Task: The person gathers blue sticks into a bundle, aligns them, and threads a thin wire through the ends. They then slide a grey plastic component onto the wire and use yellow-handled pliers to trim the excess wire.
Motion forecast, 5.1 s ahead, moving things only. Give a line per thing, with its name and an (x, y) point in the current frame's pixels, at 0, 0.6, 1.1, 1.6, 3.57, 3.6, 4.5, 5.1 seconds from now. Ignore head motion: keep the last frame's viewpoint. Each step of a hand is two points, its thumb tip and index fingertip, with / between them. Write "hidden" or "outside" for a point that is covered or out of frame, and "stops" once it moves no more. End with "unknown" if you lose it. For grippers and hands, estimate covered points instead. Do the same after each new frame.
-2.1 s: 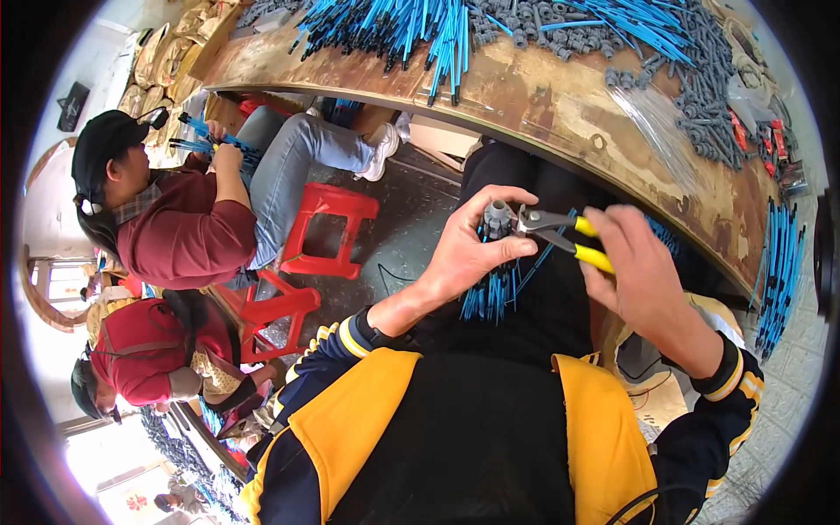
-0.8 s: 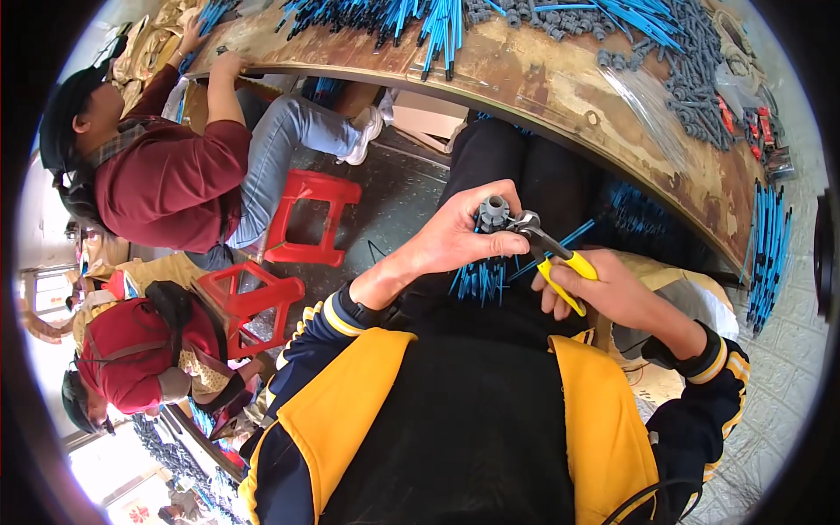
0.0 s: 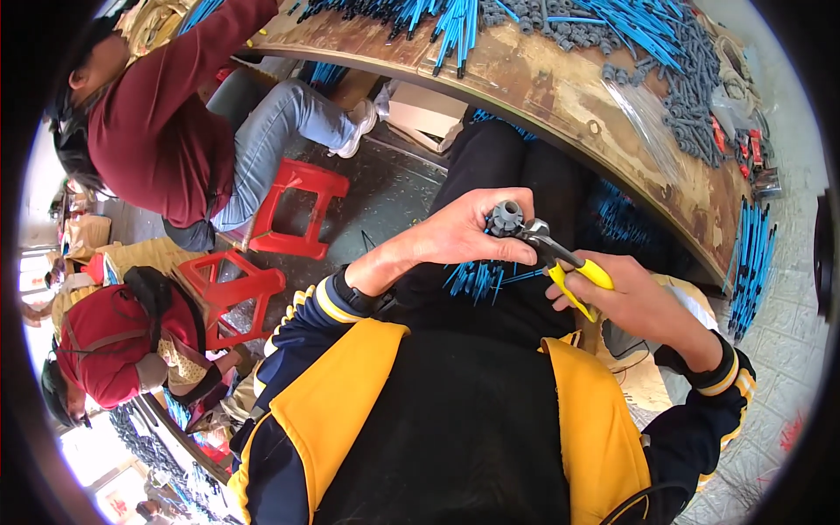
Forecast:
yellow-handled pliers: (560, 261) (564, 266) (565, 272) (570, 236) (559, 272) (559, 270) (563, 260) (570, 205)
wired bundle of blue sticks with grey hub: (486, 262) (483, 262) (486, 266) (488, 255) (490, 260) (490, 259) (491, 251) (488, 242)
left hand: (531, 266)/(518, 235) (523, 274)/(514, 240) (521, 285)/(514, 248) (545, 241)/(528, 213) (529, 267)/(547, 216) (528, 268)/(549, 216) (523, 252)/(542, 204) (524, 237)/(533, 184)
right hand: (568, 268)/(561, 286) (565, 278)/(563, 310) (566, 281)/(574, 319) (574, 252)/(593, 252) (558, 311)/(554, 261) (554, 316)/(552, 267) (560, 294)/(560, 270) (574, 240)/(591, 219)

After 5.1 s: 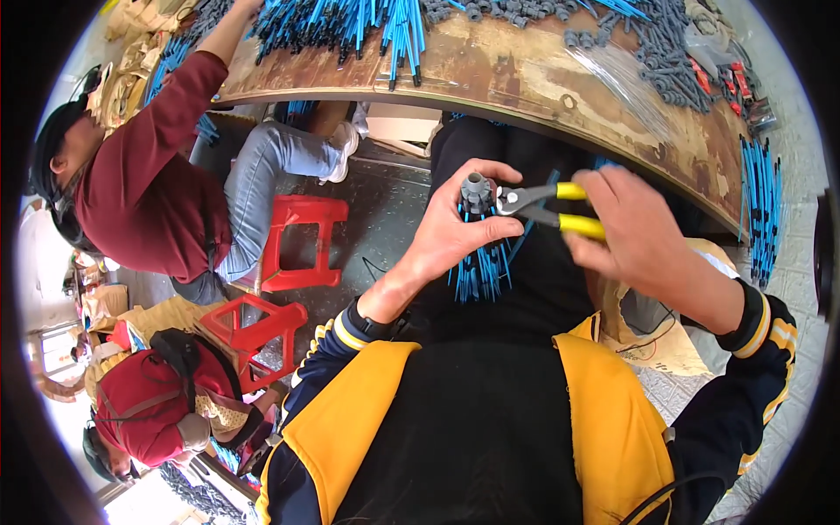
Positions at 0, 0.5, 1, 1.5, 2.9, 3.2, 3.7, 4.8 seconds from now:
yellow-handled pliers: (551, 206) (542, 260) (562, 267) (547, 244) (672, 168) (690, 165) (715, 160) (715, 160)
wired bundle of blue sticks with grey hub: (480, 253) (479, 272) (484, 277) (477, 266) (419, 234) (423, 204) (469, 214) (504, 294)
left hand: (516, 241)/(516, 184) (513, 272)/(505, 235) (524, 278)/(510, 244) (520, 244)/(506, 216) (378, 153)/(382, 139) (286, 120)/(313, 98) (397, 154)/(429, 149) (473, 286)/(497, 267)
right hand: (568, 237)/(583, 209) (545, 277)/(554, 291) (561, 287)/(584, 307) (549, 266)/(572, 256) (667, 178)/(675, 163) (686, 150)/(698, 122) (451, 253)/(447, 177) (518, 303)/(515, 272)

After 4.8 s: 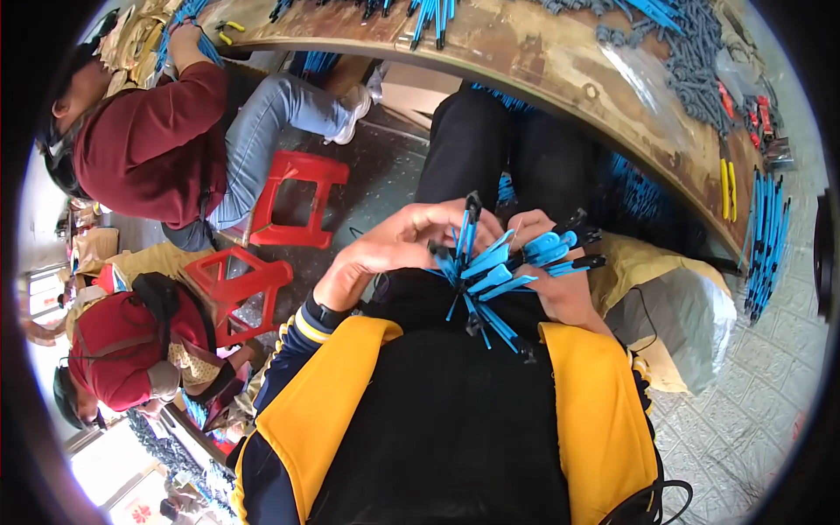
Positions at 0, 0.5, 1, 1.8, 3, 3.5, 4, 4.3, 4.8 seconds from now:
wired bundle of blue sticks with grey hub: (496, 269) (498, 286) (488, 291) (500, 264) (493, 205) (491, 190) (502, 265) (509, 288) (512, 298)
grey plastic notched component: hidden hidden hidden hidden hidden hidden (507, 225) (514, 267) (519, 283)
left hand: (464, 256)/(493, 240) (484, 284)/(493, 269) (484, 277)/(484, 275) (492, 232)/(493, 236) (483, 214)/(493, 200) (480, 204)/(493, 188) (483, 281)/(482, 266) (491, 304)/(496, 275) (498, 306)/(505, 275)
right hand: (510, 280)/(510, 249) (504, 299)/(504, 267) (506, 297)/(502, 279) (529, 263)/(524, 247) (570, 36)/(566, 25) outside (517, 210)/(519, 211) (521, 257)/(524, 252) (526, 277)/(526, 263)

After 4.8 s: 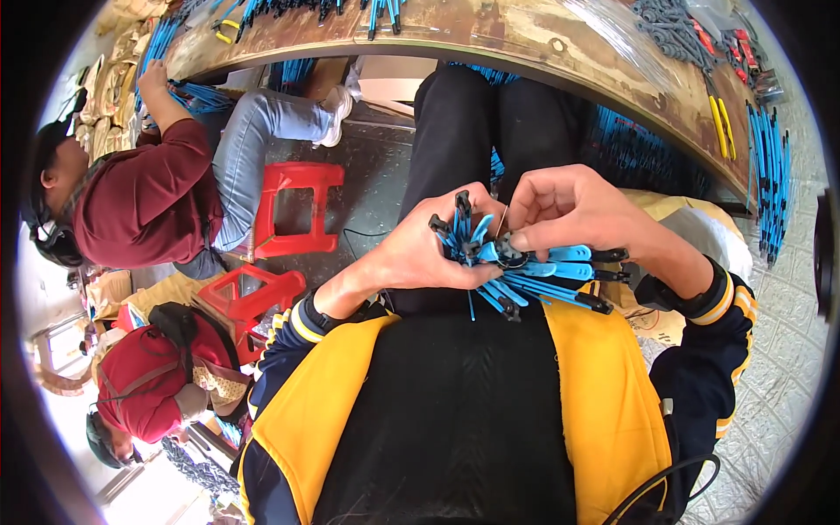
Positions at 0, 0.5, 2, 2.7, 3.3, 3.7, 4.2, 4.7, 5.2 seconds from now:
wired bundle of blue sticks with grey hub: (508, 265) (512, 259) (500, 256) (502, 251) (495, 176) (501, 180) (496, 174) (479, 214) (493, 183)
grey plastic notched component: (512, 248) (515, 247) (502, 246) (501, 246) (500, 159) (497, 174) (483, 193) (470, 211) (486, 185)
left hand: (495, 275)/(497, 242) (493, 266)/(497, 236) (475, 259)/(479, 234) (483, 260)/(492, 217) (472, 204)/(455, 169) (501, 202)/(478, 160) (500, 201)/(482, 173) (474, 222)/(471, 202) (502, 199)/(496, 167)
right hand: (518, 240)/(516, 226) (528, 238)/(512, 227) (498, 277)/(505, 232) (501, 265)/(500, 193) (489, 168)/(506, 132) (497, 184)/(523, 135) (605, 176)/(555, 132) (490, 226)/(487, 223) (693, 134)/(699, 129)

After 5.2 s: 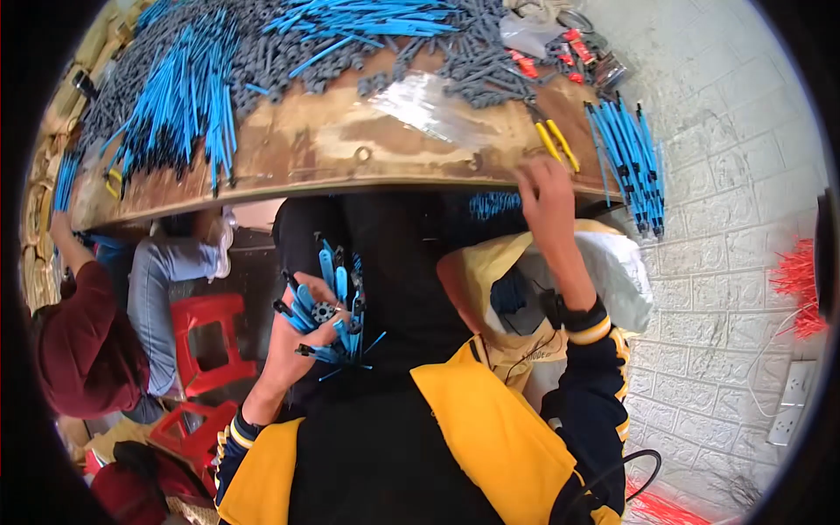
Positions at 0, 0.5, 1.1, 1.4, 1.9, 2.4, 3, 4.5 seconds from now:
yellow-handled pliers: (549, 135) (542, 177) (348, 327) (363, 331) (344, 308) (340, 309) (339, 332) (546, 141)
wired bundle of blue sticks with grey hub: (328, 308) (320, 318) (299, 370) (299, 364) (286, 342) (287, 333) (283, 350) (333, 266)
grey plastic notched component: (323, 312) (309, 315) (303, 363) (307, 354) (292, 328) (295, 326) (290, 345) hidden
left hand: (339, 319)/(327, 295) (334, 329)/(324, 303) (339, 378)/(313, 341) (337, 372)/(308, 333) (324, 349)/(288, 309) (322, 344)/(292, 311) (314, 360)/(299, 327) (278, 208)/(293, 185)
right hand: (519, 175)/(524, 167) (549, 164)/(525, 164) (371, 319)/(320, 307) (392, 311)/(339, 299) (360, 316)/(331, 285) (362, 330)/(335, 292) (358, 341)/(352, 310) (527, 155)/(545, 145)

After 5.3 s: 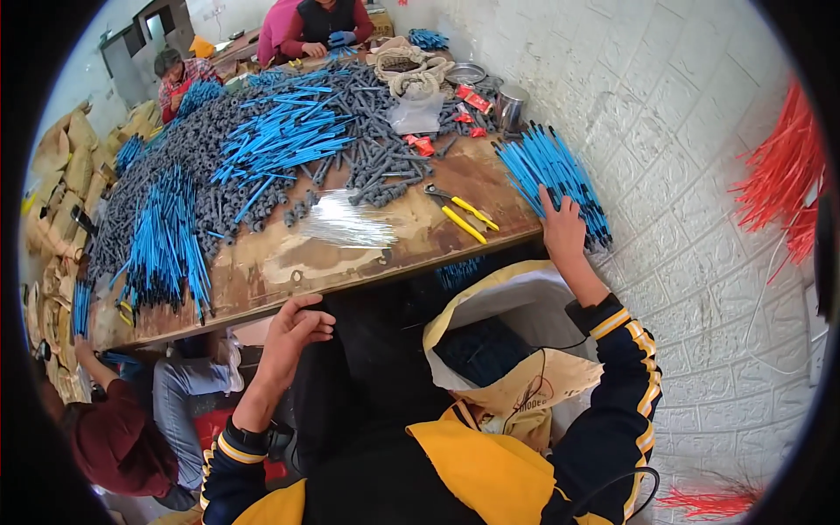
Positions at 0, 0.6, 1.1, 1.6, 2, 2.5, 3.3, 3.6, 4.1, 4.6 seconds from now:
wired bundle of blue sticks with grey hub: (551, 181) (530, 185) stops
small bunch of blue sticks with black tips: hidden hidden hidden (273, 56) (256, 320) (253, 288) (227, 326) (254, 305) (245, 304) (253, 306)
left hand: (316, 314)/(319, 299) (301, 339)/(318, 330) (348, 354)/(362, 345) (294, 339)/(306, 332) (242, 288)/(237, 268) (232, 264)/(236, 258) (206, 299)/(217, 286) (237, 291)/(238, 275) (236, 294)/(247, 282) (253, 304)/(262, 304)
right hand: (538, 220)/(542, 183) (425, 175)/(433, 160) (300, 125)/(295, 116) (269, 47)/(277, 39) (250, 306)/(254, 298) (263, 177)/(269, 182) (237, 148)/(238, 152) (265, 305)/(266, 303) (307, 179)/(311, 180) (292, 95)/(280, 87)

